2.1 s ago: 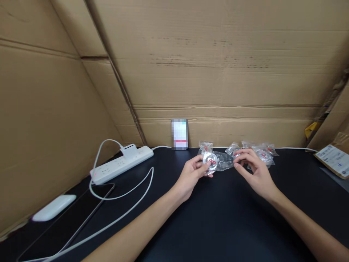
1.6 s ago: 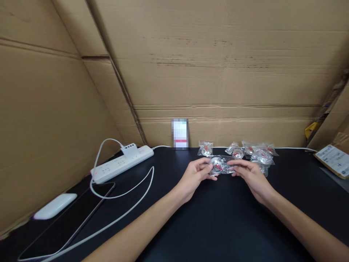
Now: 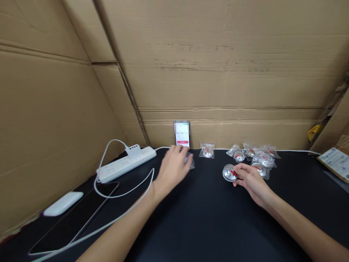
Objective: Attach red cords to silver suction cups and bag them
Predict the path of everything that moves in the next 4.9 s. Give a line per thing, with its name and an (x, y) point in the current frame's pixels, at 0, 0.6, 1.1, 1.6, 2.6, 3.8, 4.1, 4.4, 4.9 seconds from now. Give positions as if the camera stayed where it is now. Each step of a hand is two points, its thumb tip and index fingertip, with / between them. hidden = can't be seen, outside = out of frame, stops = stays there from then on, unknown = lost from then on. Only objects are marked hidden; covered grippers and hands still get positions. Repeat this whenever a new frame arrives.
clear plastic bag: (190, 162) (181, 164) stops
silver suction cup disc: (230, 172) (221, 180) (220, 179) (221, 180) (214, 178) (213, 177) (212, 179) (214, 180) hidden
silver suction cup disc: (230, 172) (223, 180) (222, 179) (223, 180) (231, 181) stops
short red cord: hidden (220, 183) (218, 182) (218, 181) (215, 176) (231, 167) (231, 168) hidden hidden
short red cord: (234, 173) hidden hidden (226, 180) (230, 181) (230, 181) (230, 182) (229, 180) (228, 178)
left hand: (192, 156)/(191, 152) (229, 188)/(229, 175) (226, 187)/(226, 175) (224, 186)/(225, 175) (217, 177)/(219, 173) (211, 174)/(214, 171) (210, 176)/(215, 173) (212, 176)/(216, 174) (228, 189)/(232, 180)
right hand: (233, 166)/(234, 172) (224, 175)/(227, 178) (224, 181)/(223, 175) (221, 182)/(223, 179) (233, 175)/(229, 177) (237, 169)/(233, 172) (235, 177)/(230, 180) (234, 179)/(231, 186) (230, 177)/(232, 186)

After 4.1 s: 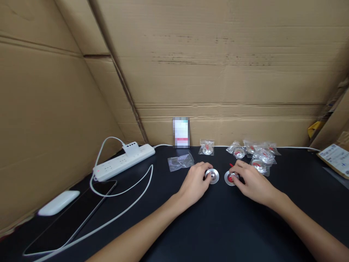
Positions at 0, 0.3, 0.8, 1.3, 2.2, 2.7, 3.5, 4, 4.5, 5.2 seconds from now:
silver suction cup disc: (212, 176) (214, 178) hidden hidden hidden (213, 178) (219, 170) (224, 173) stops
silver suction cup disc: (231, 178) (230, 178) (230, 176) (229, 174) (225, 173) stops
short red cord: (231, 179) (230, 177) (229, 175) (228, 174) (237, 169) (235, 169) (231, 170) (228, 172) stops
left hand: (211, 173)/(215, 171) (212, 173)/(216, 172) (229, 187)/(233, 178) (225, 185)/(230, 177) (225, 188)/(232, 177) (214, 175)/(215, 175) (223, 171)/(226, 170) (225, 171)/(229, 173) (229, 174)/(233, 172) (227, 175)/(229, 172)
right hand: (236, 174)/(230, 177) (234, 177)/(231, 183) (230, 175)/(232, 183) (230, 172)/(232, 182) (239, 168)/(238, 172) (237, 169)/(233, 171) (227, 172)/(223, 171) (229, 172)/(223, 175) (229, 173)/(224, 177) (227, 173)/(221, 175)

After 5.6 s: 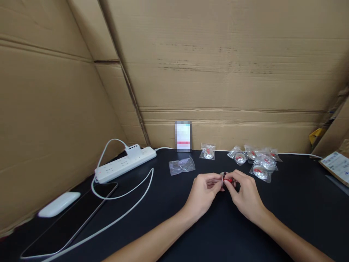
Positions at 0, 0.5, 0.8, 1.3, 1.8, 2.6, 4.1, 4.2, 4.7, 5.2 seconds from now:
silver suction cup disc: (224, 180) (228, 178) (224, 179) (224, 180) (225, 177) (206, 176) hidden hidden hidden (203, 173)
silver suction cup disc: (226, 178) (226, 178) (226, 178) (226, 178) (226, 178) (226, 178) (220, 174) (220, 174) (223, 175) (228, 177)
short red cord: (229, 180) (227, 178) (227, 179) (227, 181) (222, 177) (205, 175) hidden hidden hidden hidden
left hand: (227, 181)/(231, 179) (224, 180)/(233, 176) (223, 178)/(225, 177) (222, 178)/(220, 177) (220, 173)/(220, 174) (208, 175)/(208, 177) (219, 175)/(221, 172) (220, 176)/(222, 173) (228, 176)/(230, 175) (233, 181)/(235, 175)
right hand: (227, 180)/(224, 185) (224, 180)/(226, 181) (223, 181)/(222, 180) (222, 188)/(219, 173) (227, 186)/(222, 169) (237, 175)/(237, 179) (229, 176)/(227, 174) (229, 176)/(228, 176) (230, 175)/(228, 176) (233, 175)/(228, 176)

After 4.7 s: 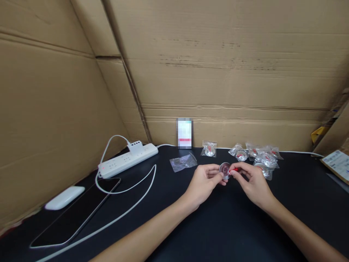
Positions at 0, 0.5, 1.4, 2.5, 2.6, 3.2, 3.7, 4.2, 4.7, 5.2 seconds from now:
silver suction cup disc: hidden (205, 169) hidden (207, 173) (207, 173) (218, 171) (222, 168) (221, 170) (221, 171) (222, 178)
silver suction cup disc: (225, 172) (230, 173) (226, 176) (233, 171) (233, 169) (222, 167) (223, 167) (222, 170) (223, 171) (223, 178)
short red cord: (235, 170) (235, 170) (229, 175) (232, 170) (233, 168) (228, 161) (226, 165) (226, 171) (228, 173) (226, 179)
short red cord: hidden hidden hidden (207, 175) (208, 174) hidden hidden (217, 171) hidden hidden
left hand: (230, 173)/(231, 172) (234, 177)/(237, 171) (229, 173)/(226, 175) (208, 166)/(207, 163) (210, 171)/(208, 170) (223, 164)/(223, 170) (223, 165)/(226, 162) (221, 166)/(224, 162) (222, 167)/(225, 164) (223, 177)/(227, 174)
right hand: (232, 171)/(229, 172) (234, 171)/(230, 172) (229, 175)/(224, 176) (232, 169)/(229, 169) (233, 167)/(230, 167) (230, 176)/(223, 163) (227, 176)/(225, 163) (229, 175)/(225, 166) (230, 175)/(226, 170) (231, 178)/(228, 179)

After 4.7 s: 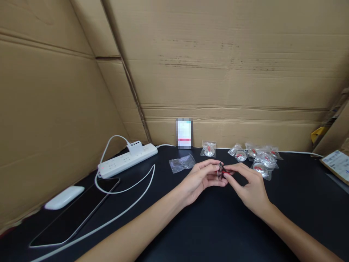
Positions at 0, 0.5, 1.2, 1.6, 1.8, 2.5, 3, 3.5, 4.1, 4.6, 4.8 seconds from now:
clear plastic bag: (182, 163) (182, 163) (182, 163) (182, 163) (182, 163) (182, 163) (185, 163) (204, 166) (208, 169) (211, 169) (213, 171)
silver suction cup disc: (220, 172) (220, 178) (215, 198) (216, 207) (215, 206) (218, 181) (224, 171) (212, 183) (224, 170) stops
silver suction cup disc: (221, 172) (222, 178) (216, 198) (216, 207) (216, 205) (218, 181) (224, 171) (212, 183) (224, 170) stops
short red cord: (227, 173) (225, 179) (214, 192) (214, 200) (216, 202) (221, 184) (227, 172) (216, 184) (227, 171) stops
short red cord: hidden hidden (216, 203) (215, 211) (215, 210) hidden hidden hidden hidden hidden hidden
left hand: (220, 167)/(223, 164) (222, 178)/(226, 174) (214, 204)/(225, 180) (214, 214)/(226, 186) (214, 211)/(226, 185) (219, 171)/(226, 177) (181, 158)/(175, 159) (201, 158)/(202, 156) (209, 156)/(209, 157) (208, 155)/(210, 156) (209, 157)/(212, 157)
right hand: (228, 175)/(225, 171) (229, 178)/(227, 179) (223, 202)/(210, 189) (221, 211)/(215, 207) (222, 209)/(220, 208) (224, 182)/(225, 185) (229, 171)/(231, 176) (218, 183)/(219, 188) (229, 169)/(230, 174) (228, 170)/(228, 176) (227, 171)/(229, 177)

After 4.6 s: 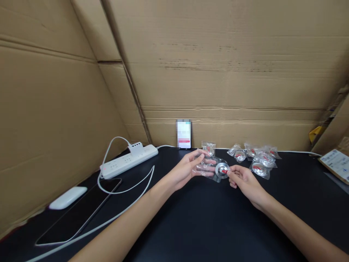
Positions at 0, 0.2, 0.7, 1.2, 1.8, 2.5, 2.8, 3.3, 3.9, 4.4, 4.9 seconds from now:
clear plastic bag: (210, 168) (212, 170) (218, 174) (215, 177) (214, 168) (229, 181) (225, 180) (224, 182) (224, 176) (225, 179) (227, 185)
silver suction cup disc: (222, 170) (222, 170) (222, 173) (216, 176) (208, 172) (231, 184) (227, 184) (227, 189) (226, 180) (227, 184) (230, 191)
silver suction cup disc: (222, 170) (222, 170) (222, 173) (216, 176) (208, 172) (231, 184) (227, 184) (227, 189) (226, 180) (227, 184) (230, 191)
short red cord: (225, 172) (225, 172) (224, 174) hidden hidden (232, 184) (227, 184) (227, 187) (226, 180) (228, 184) (230, 189)
left hand: (207, 155)/(209, 156) (208, 157)/(211, 157) (221, 170)/(224, 164) (227, 177)/(230, 167) (218, 165)/(221, 158) (227, 170)/(231, 170) (222, 165)/(228, 168) (219, 163)/(222, 160) (220, 165)/(220, 161) (225, 169)/(227, 171) (223, 170)/(225, 165)
right hand: (226, 169)/(227, 175) (226, 169)/(228, 176) (225, 172)/(227, 177) (223, 179)/(223, 181) (232, 163)/(232, 160) (233, 166)/(234, 167) (234, 166)/(233, 168) (235, 166)/(232, 164) (234, 168)/(231, 166) (230, 171)/(230, 161) (233, 170)/(226, 168)

